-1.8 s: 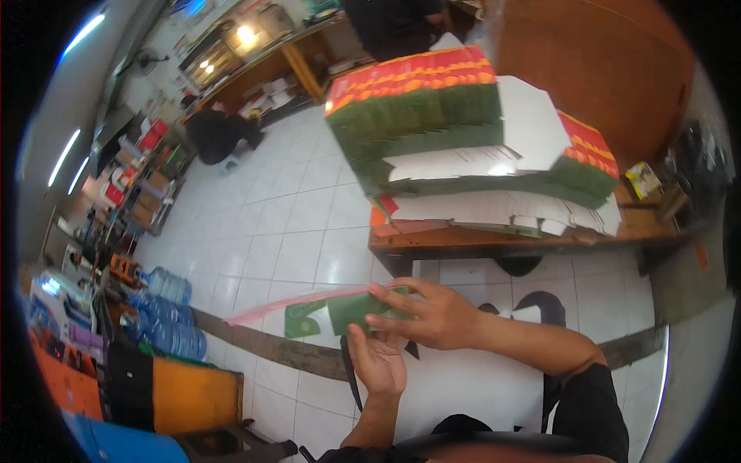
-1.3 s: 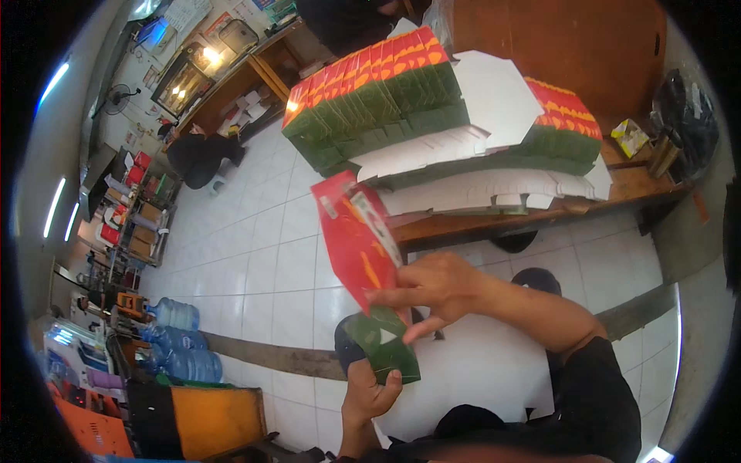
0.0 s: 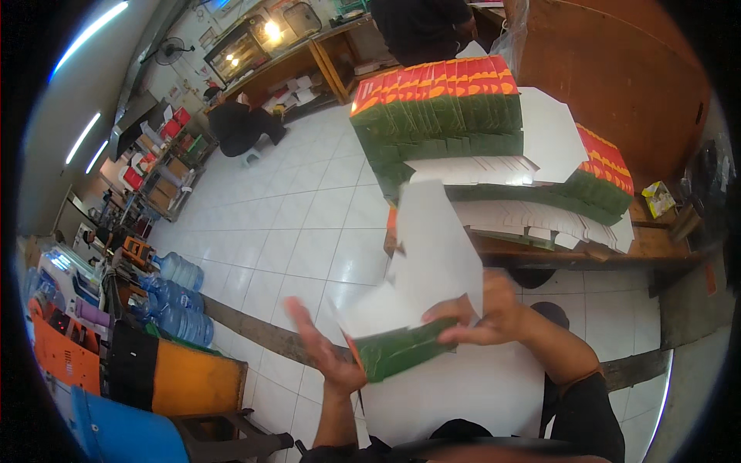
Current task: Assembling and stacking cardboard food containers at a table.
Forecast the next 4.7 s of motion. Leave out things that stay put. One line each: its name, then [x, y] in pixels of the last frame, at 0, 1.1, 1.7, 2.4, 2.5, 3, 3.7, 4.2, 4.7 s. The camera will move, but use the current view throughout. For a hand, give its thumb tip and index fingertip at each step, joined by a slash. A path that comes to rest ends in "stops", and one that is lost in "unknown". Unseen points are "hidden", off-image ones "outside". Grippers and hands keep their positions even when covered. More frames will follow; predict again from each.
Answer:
red and green cardboard food box: [415, 295] [350, 329] [345, 333] [343, 320] [356, 304] [383, 278] [383, 217] [551, 118] [527, 107]
left hand: [376, 342]/[305, 320] [404, 364]/[407, 332] [369, 380]/[372, 363] [365, 371]/[364, 343] [361, 361]/[346, 342] [386, 334]/[371, 329] [294, 284]/[298, 235] [497, 62]/[479, 53] [487, 64]/[485, 65]
right hand: [438, 343]/[427, 317] [414, 407]/[400, 363] [400, 373]/[397, 365] [397, 358]/[397, 344] [406, 342]/[414, 331] [418, 348]/[437, 331] [455, 324]/[449, 309] [589, 123]/[580, 112] [538, 107]/[533, 99]

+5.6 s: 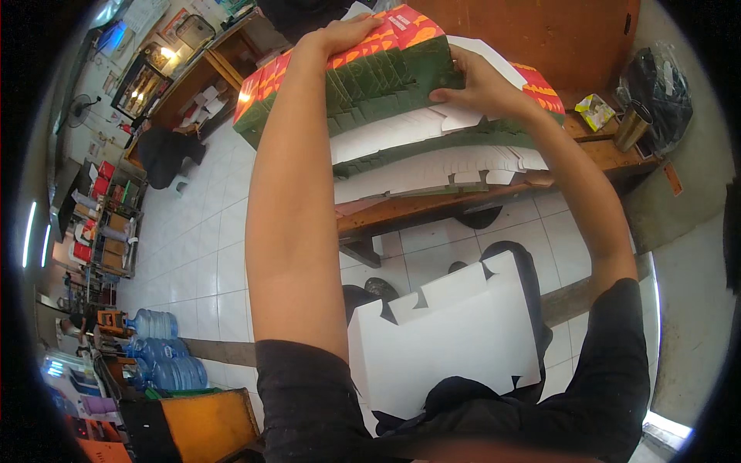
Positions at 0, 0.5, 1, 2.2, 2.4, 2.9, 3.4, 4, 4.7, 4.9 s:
red and green cardboard food box: [426, 56] [427, 51] [422, 51] [417, 51] [410, 52] [420, 58] [413, 57] [401, 51] hidden hidden
left hand: [380, 23]/[374, 15] [383, 22]/[375, 16] [382, 23]/[374, 15] [376, 23]/[374, 18] [376, 23]/[375, 20] [380, 16]/[373, 15] [372, 20]/[369, 17] [374, 21]/[372, 19] [442, 81]/[414, 59] [445, 328]/[447, 290]
right hand: [431, 95]/[422, 56] [425, 86]/[423, 55] [407, 58]/[408, 44] [433, 61]/[414, 60] [413, 28]/[420, 20] [390, 33]/[385, 31] [374, 23]/[375, 27] [400, 75]/[429, 30] [473, 298]/[466, 273] [477, 297]/[477, 280]

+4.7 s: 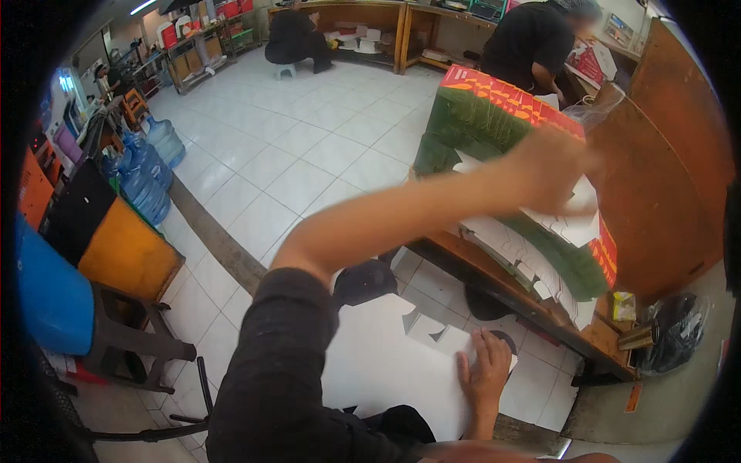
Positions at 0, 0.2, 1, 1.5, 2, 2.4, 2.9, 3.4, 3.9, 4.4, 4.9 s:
red and green cardboard food box: [399, 365] [399, 365] [425, 360] [372, 263] [371, 257] [306, 257] [315, 243] [322, 240] [385, 261] [400, 279] [381, 274]
left hand: [586, 205]/[582, 179] [429, 357]/[455, 331] [400, 351]/[409, 345] [300, 332]/[333, 257] [342, 265]/[371, 252] [344, 289]/[359, 258] [347, 272]/[387, 259] [357, 282]/[383, 262] [345, 331]/[346, 323] [355, 340]/[357, 325] [373, 318]/[370, 297]
right hand: [460, 353]/[474, 331] [462, 355]/[476, 342] [489, 355]/[532, 328] [438, 340]/[425, 332] [393, 345]/[374, 341] [406, 334]/[403, 312] [405, 324]/[401, 303] [399, 310]/[401, 283] [407, 322]/[424, 273] [413, 332]/[428, 306] [421, 333]/[427, 304]

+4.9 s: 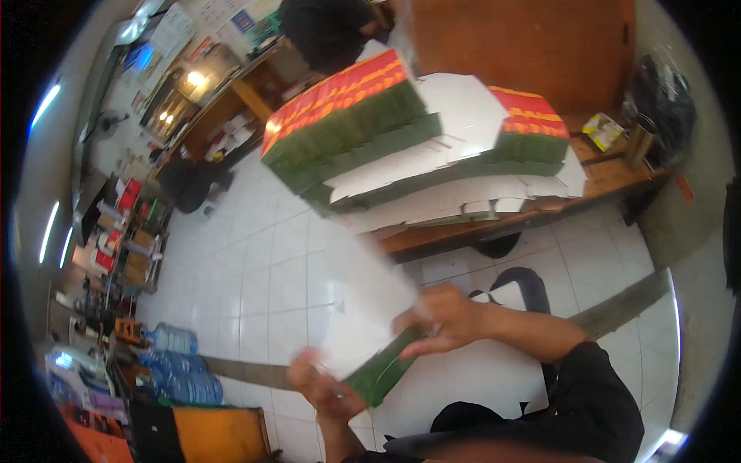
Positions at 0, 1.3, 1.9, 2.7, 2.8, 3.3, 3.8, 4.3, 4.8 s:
red and green cardboard food box: [368, 318] [362, 338] [357, 344] [354, 336] [355, 336] [344, 333] [338, 333] [335, 336] [360, 294]
left hand: [372, 367]/[331, 371] [392, 388]/[387, 376] [392, 383]/[388, 379] [395, 373]/[389, 372] [398, 374]/[391, 369] [385, 372]/[384, 367] [371, 359]/[372, 356] [378, 370]/[380, 366] [332, 380]/[322, 373]
right hand: [407, 357]/[394, 331] [426, 401]/[414, 373] [419, 366]/[425, 357] [407, 360]/[387, 355] [409, 361]/[390, 358] [399, 361]/[395, 349] [409, 362]/[398, 355] [395, 360]/[374, 348] [398, 333]/[412, 319]

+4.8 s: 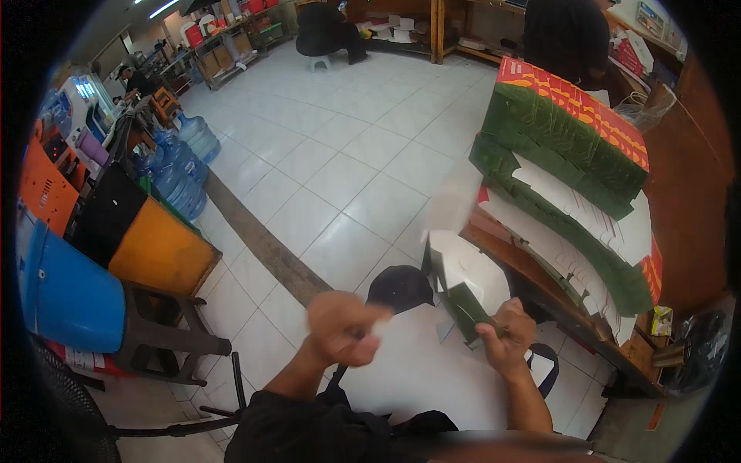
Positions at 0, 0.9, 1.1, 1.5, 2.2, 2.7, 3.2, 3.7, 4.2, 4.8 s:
red and green cardboard food box: [463, 266] [471, 291] [482, 277] [438, 298] [662, 341] [642, 205] [624, 179] [629, 179] [622, 177] [617, 177]
left hand: [386, 324]/[388, 314] [452, 348]/[466, 329] [460, 355]/[470, 320] [442, 345]/[430, 284] [662, 216]/[659, 185] [619, 126]/[609, 121] [610, 128]/[610, 123] unknown
right hand: [465, 326]/[482, 325] [457, 359]/[474, 351] [466, 352]/[481, 346] [476, 372]/[486, 338] [641, 414]/[663, 386] [664, 227]/[658, 209] [628, 175]/[621, 174] [618, 218]/[621, 195] [613, 212]/[614, 189] [643, 136]/[612, 135]

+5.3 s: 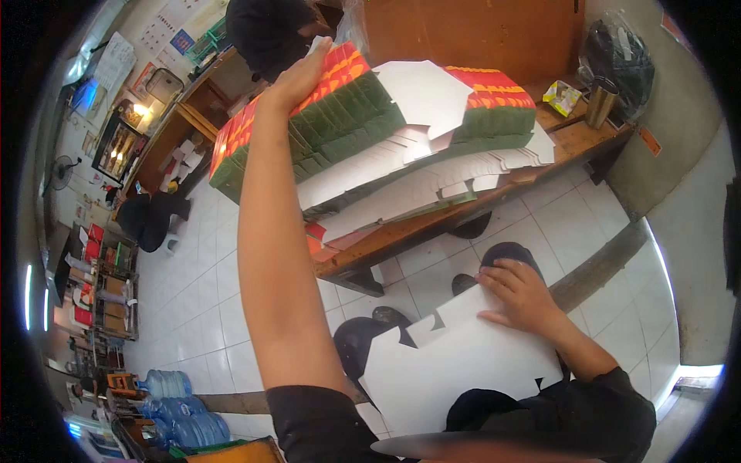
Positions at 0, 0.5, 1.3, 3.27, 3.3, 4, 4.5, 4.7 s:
red and green cardboard food box: [457, 361] [457, 361] [457, 361] [420, 386] [421, 383] [311, 322] [324, 368] [289, 362]
left hand: [325, 40]/[324, 44] [466, 352]/[453, 308] [363, 349]/[360, 332] [334, 374]/[329, 376] [338, 373]/[334, 374] [320, 371]/[311, 341] [352, 377]/[345, 352] [330, 375]/[329, 349]
right hand: [483, 310]/[483, 280] [487, 317]/[488, 296] [515, 279]/[515, 250] [462, 338]/[438, 328] [468, 339]/[444, 336] [414, 374]/[378, 393] [404, 363]/[373, 366] [408, 373]/[377, 379]

